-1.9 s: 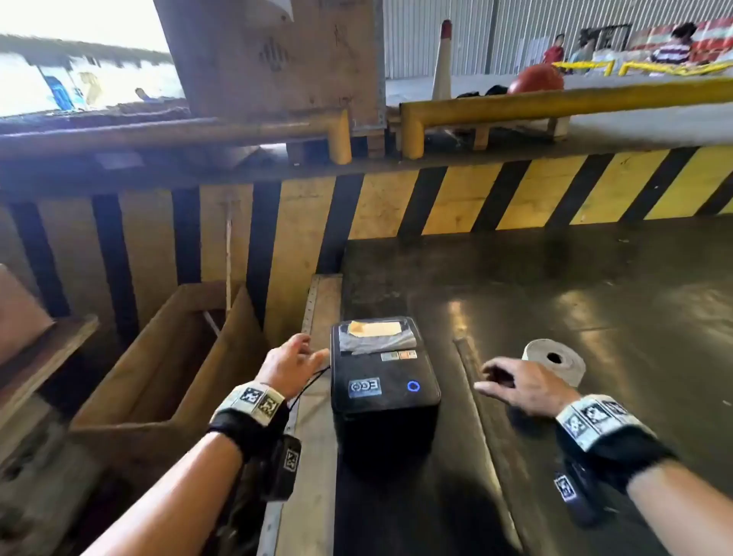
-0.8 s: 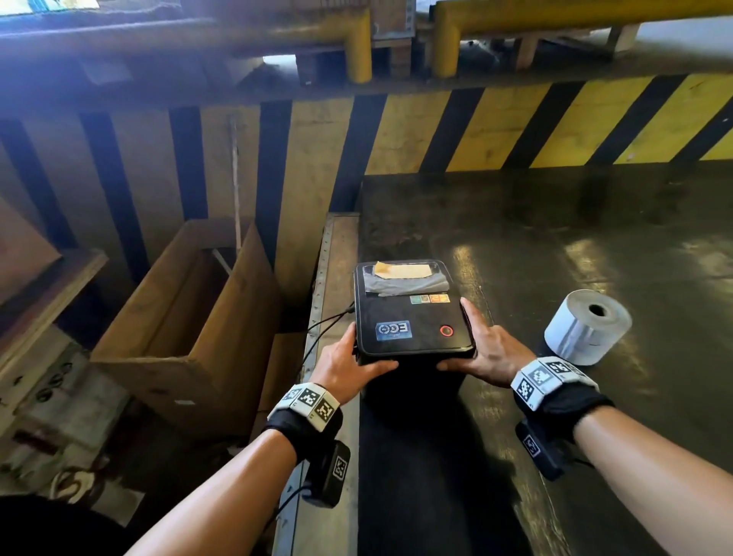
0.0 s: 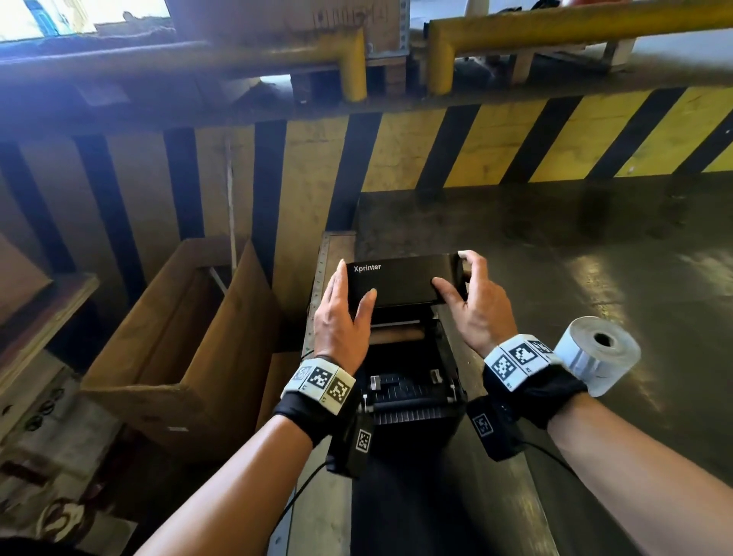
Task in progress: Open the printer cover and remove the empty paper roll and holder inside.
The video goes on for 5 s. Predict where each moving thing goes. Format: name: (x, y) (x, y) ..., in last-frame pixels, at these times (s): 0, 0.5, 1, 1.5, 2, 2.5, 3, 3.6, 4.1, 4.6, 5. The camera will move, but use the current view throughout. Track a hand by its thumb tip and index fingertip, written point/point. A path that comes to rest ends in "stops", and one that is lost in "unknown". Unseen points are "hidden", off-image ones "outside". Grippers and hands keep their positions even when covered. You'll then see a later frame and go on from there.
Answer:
black label printer with hinged cover: (403, 292) (393, 267) (393, 253) (393, 263) stops
empty brown cardboard core: (397, 335) (397, 335) (397, 335) (397, 335) (393, 328) (452, 337) (572, 388) (620, 431) (614, 440) (565, 447) (566, 484)
black roll holder spindle: hidden hidden hidden (425, 334) (425, 328) (489, 344) (612, 391) (655, 425) (652, 433) (647, 422) (645, 456)
black holder end plate: hidden hidden hidden hidden (363, 328) (413, 318) (517, 389) (520, 449) hidden hidden hidden
left hand: (371, 292)/(339, 260) (363, 251)/(339, 226) (361, 229)/(342, 215) (364, 327)/(354, 305) (365, 334)/(360, 318) (416, 332)/(411, 302) (522, 381)/(528, 373) (522, 469)/(506, 458) (550, 476)/(516, 420) (551, 462)/(535, 435) (553, 497)/(537, 474)
right hand: (435, 282)/(459, 257) (424, 261)/(442, 231) (423, 231)/(434, 213) (430, 323)/(437, 307) (428, 334)/(421, 321) (500, 340)/(501, 352) (616, 384)/(598, 383) (657, 415)/(658, 422) (652, 422)/(649, 426) (677, 411)/(673, 415) (677, 433)/(683, 450)

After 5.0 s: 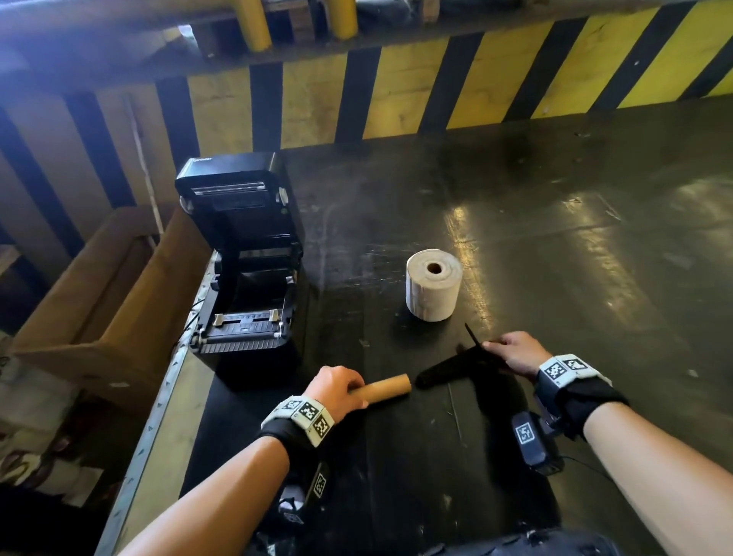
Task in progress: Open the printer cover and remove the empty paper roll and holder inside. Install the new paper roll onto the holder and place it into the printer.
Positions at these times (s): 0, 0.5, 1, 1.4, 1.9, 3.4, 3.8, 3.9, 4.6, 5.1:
white paper roll: (433, 284) (433, 283) (428, 286) (418, 270) (381, 270) (386, 298) (395, 307) (397, 309) (388, 296) (362, 267)
black roll holder spindle: (458, 365) (452, 369) (452, 369) (452, 369) (452, 369) (452, 369) (452, 369) (452, 369) (453, 368) (493, 279)
small white tape scrap: hidden hidden hidden hidden hidden (453, 277) (478, 311) stops
left hand: (367, 401)/(365, 386) (404, 318)/(389, 283) (422, 309)/(422, 276) (409, 273)/(396, 243) (379, 263)/(361, 235) (387, 285)/(374, 265) (398, 296)/(386, 274) (399, 298)/(388, 277) (391, 287)/(378, 262) (354, 264)/(343, 235)
right hand: (484, 343)/(489, 358) (440, 267)/(453, 249) (411, 282)/(426, 258) (439, 239)/(427, 250) (409, 244)/(408, 231) (455, 265)/(456, 268) (473, 311)/(477, 309) (477, 310)/(477, 308) (470, 355)/(477, 346) (512, 277)/(524, 274)

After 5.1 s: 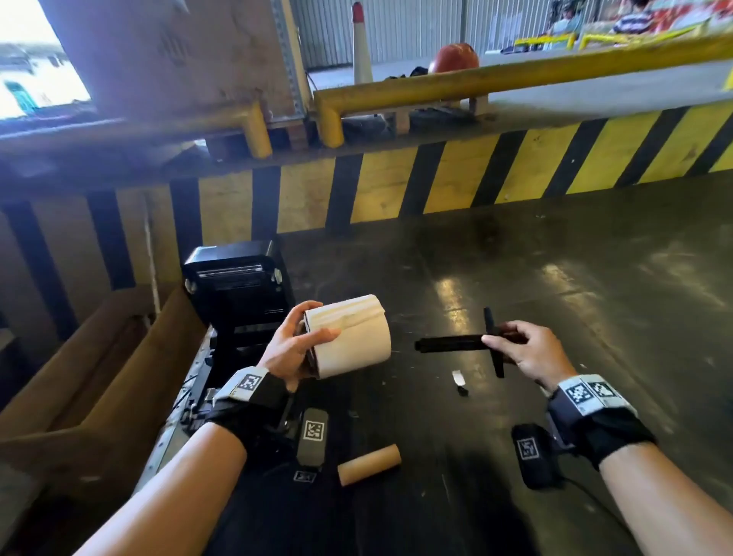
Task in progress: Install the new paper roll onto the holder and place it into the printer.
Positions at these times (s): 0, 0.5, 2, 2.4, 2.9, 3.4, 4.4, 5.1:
white paper roll: (347, 336) (334, 316) (335, 355) (364, 377) (394, 372) (394, 374) (311, 346) (245, 349)
black roll holder spindle: (464, 343) (420, 307) hidden (398, 365) (422, 352) (422, 356) (352, 325) (293, 334)
black holder end plate: hidden hidden hidden hidden hidden (308, 436) (270, 341) (228, 341)
left hand: (339, 332)/(330, 308) (316, 313)/(313, 287) (322, 362)/(314, 327) (335, 369)/(326, 343) (327, 477)/(317, 446) (326, 452)/(321, 434) (263, 345)/(265, 316) (213, 347)/(230, 327)
right hand: (480, 340)/(491, 338) (434, 305)/(443, 301) (347, 323)/(341, 327) (372, 350)/(367, 352) (403, 348)/(401, 353) (401, 350)/(402, 349) (327, 323)/(324, 325) (254, 325)/(263, 324)

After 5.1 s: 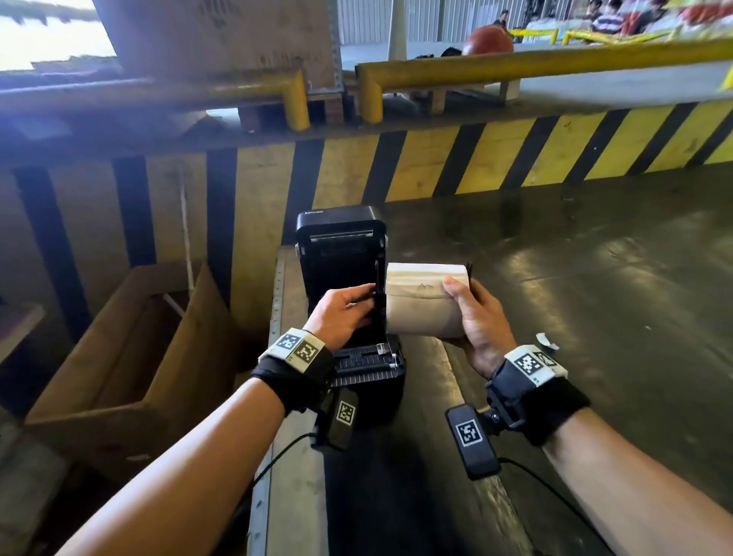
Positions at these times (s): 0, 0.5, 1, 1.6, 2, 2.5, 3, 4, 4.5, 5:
white paper roll: (426, 300) (412, 297) (416, 291) (379, 292) (347, 280) (345, 284) (344, 305) (343, 302) (350, 310) (351, 315)
black roll holder spindle: (468, 287) (454, 281) (459, 276) (418, 275) (382, 270) (376, 275) (373, 295) (370, 293) hidden hidden
black holder end plate: (381, 298) (366, 296) (374, 286) (340, 284) (307, 287) (310, 288) (313, 306) (312, 307) hidden hidden
left hand: (372, 303)/(378, 286) (358, 297)/(366, 287) (369, 292)/(372, 278) (353, 277)/(361, 278) (324, 286)/(327, 275) (329, 294)/(322, 280) (330, 313)/(318, 292) (331, 315)/(310, 296) (336, 318)/(319, 296) (340, 325)/(321, 305)
right hand: (443, 276)/(439, 277) (431, 277)/(427, 273) (435, 270)/(430, 264) (392, 271)/(396, 259) (380, 263)/(377, 259) (375, 272)/(372, 271) (374, 300)/(372, 298) (375, 305)/(360, 284) (384, 317)/(369, 295) (383, 313)/(375, 305)

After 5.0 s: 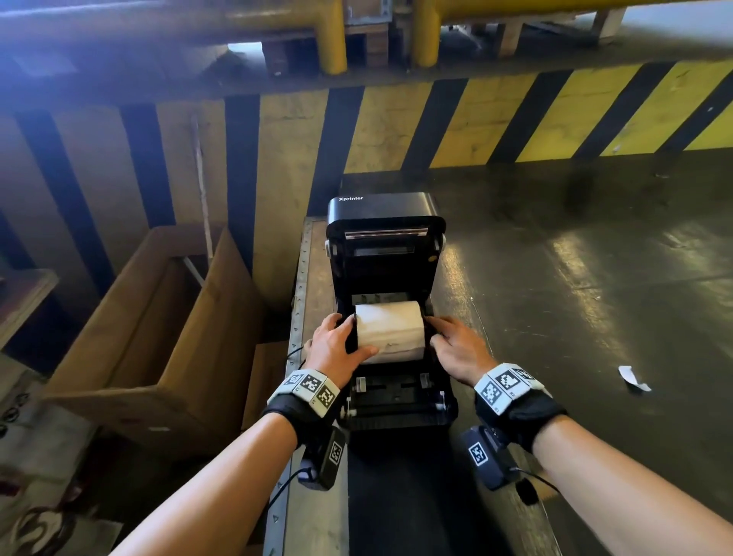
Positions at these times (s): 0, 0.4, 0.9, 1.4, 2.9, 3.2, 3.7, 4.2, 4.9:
white paper roll: (389, 331) (389, 333) (391, 335) (392, 341) (391, 341) (391, 339) (393, 341) (393, 342) (396, 363)
left hand: (375, 345)/(353, 314) (372, 343)/(352, 319) (368, 348)/(356, 347) (370, 361)/(362, 364) (369, 369)/(364, 370) (369, 375)/(358, 370) (382, 392)/(382, 378) (384, 384)/(384, 384) (385, 432)/(385, 420)
right hand: (432, 335)/(419, 320) (407, 329)/(432, 350) (415, 340)/(425, 348) (418, 360)/(426, 363) (418, 368)/(424, 367) (419, 370)/(424, 365) (406, 390)/(410, 387) (404, 397)/(414, 393) (410, 432)/(416, 427)

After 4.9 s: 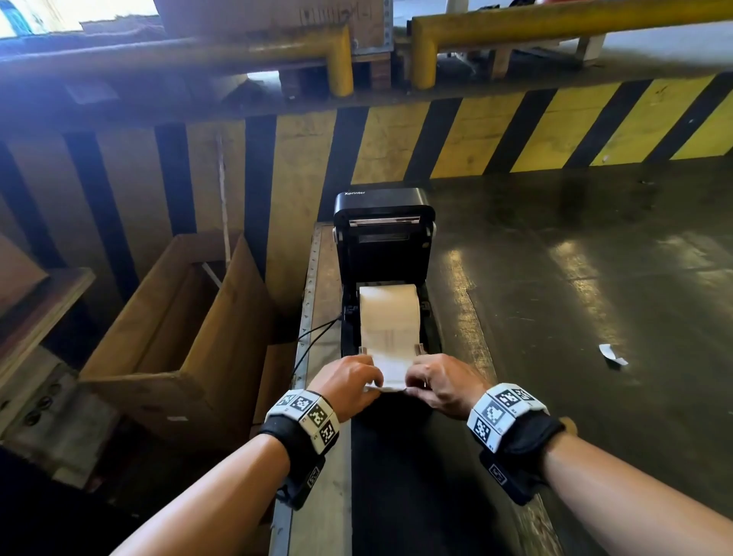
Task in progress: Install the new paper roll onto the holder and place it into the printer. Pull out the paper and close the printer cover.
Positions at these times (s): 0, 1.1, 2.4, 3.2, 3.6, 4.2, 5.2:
black label printer with hinged cover: (384, 238) (384, 238) (389, 281) (393, 317) stops
left hand: (383, 386)/(383, 379) (363, 343)/(365, 330) (363, 274)/(343, 258) (383, 359)/(358, 319) (382, 364)/(357, 324) stops
right hand: (404, 387)/(410, 385) (423, 338)/(426, 333) (414, 278)/(430, 263) (413, 354)/(430, 307) stops

